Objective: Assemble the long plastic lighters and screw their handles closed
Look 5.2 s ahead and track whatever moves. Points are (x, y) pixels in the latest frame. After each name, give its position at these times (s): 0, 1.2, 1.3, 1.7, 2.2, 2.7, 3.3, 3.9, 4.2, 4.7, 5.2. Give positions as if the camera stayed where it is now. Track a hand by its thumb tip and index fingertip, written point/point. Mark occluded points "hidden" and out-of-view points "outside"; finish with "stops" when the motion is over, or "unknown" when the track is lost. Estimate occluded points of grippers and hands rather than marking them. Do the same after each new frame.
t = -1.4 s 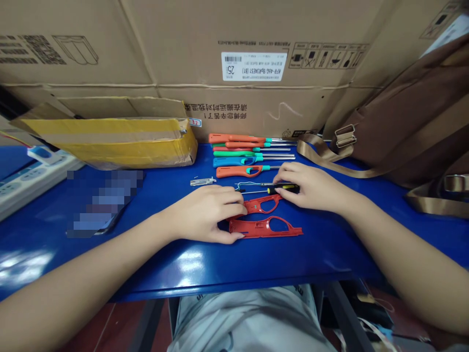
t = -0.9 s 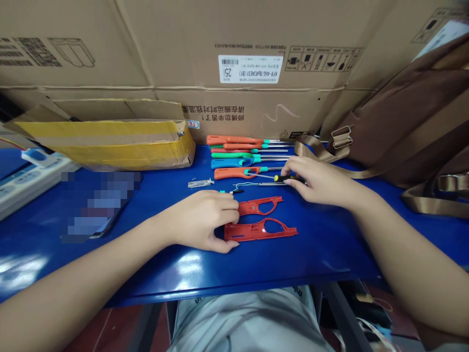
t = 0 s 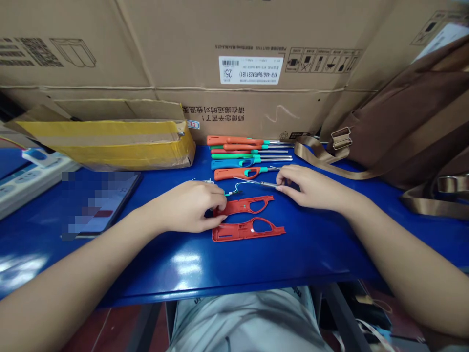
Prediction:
red lighter handle half, open inner shell: (246, 231) (238, 220) (235, 221) stops
red lighter handle half, cover: (247, 205) (240, 198) stops
metal lighter tube with wires: (269, 185) (273, 201) (270, 207) (271, 214) (269, 215) (270, 217) (264, 218) (257, 220) (249, 225) stops
left hand: (221, 218)/(217, 217) (225, 232)/(222, 224) (224, 232)/(221, 223) (230, 230)/(232, 214) (230, 229)/(231, 222) (228, 228)/(229, 221) (231, 230)/(235, 224) (228, 229)/(236, 215) stops
right hand: (279, 187)/(281, 188) (286, 209)/(284, 205) (282, 211)/(281, 208) (277, 216)/(275, 216) (274, 217)/(277, 221) (273, 219)/(278, 222) (261, 218)/(264, 218) (247, 209)/(246, 210) (245, 220)/(243, 220) (249, 216)/(251, 219) (250, 214)/(252, 218)

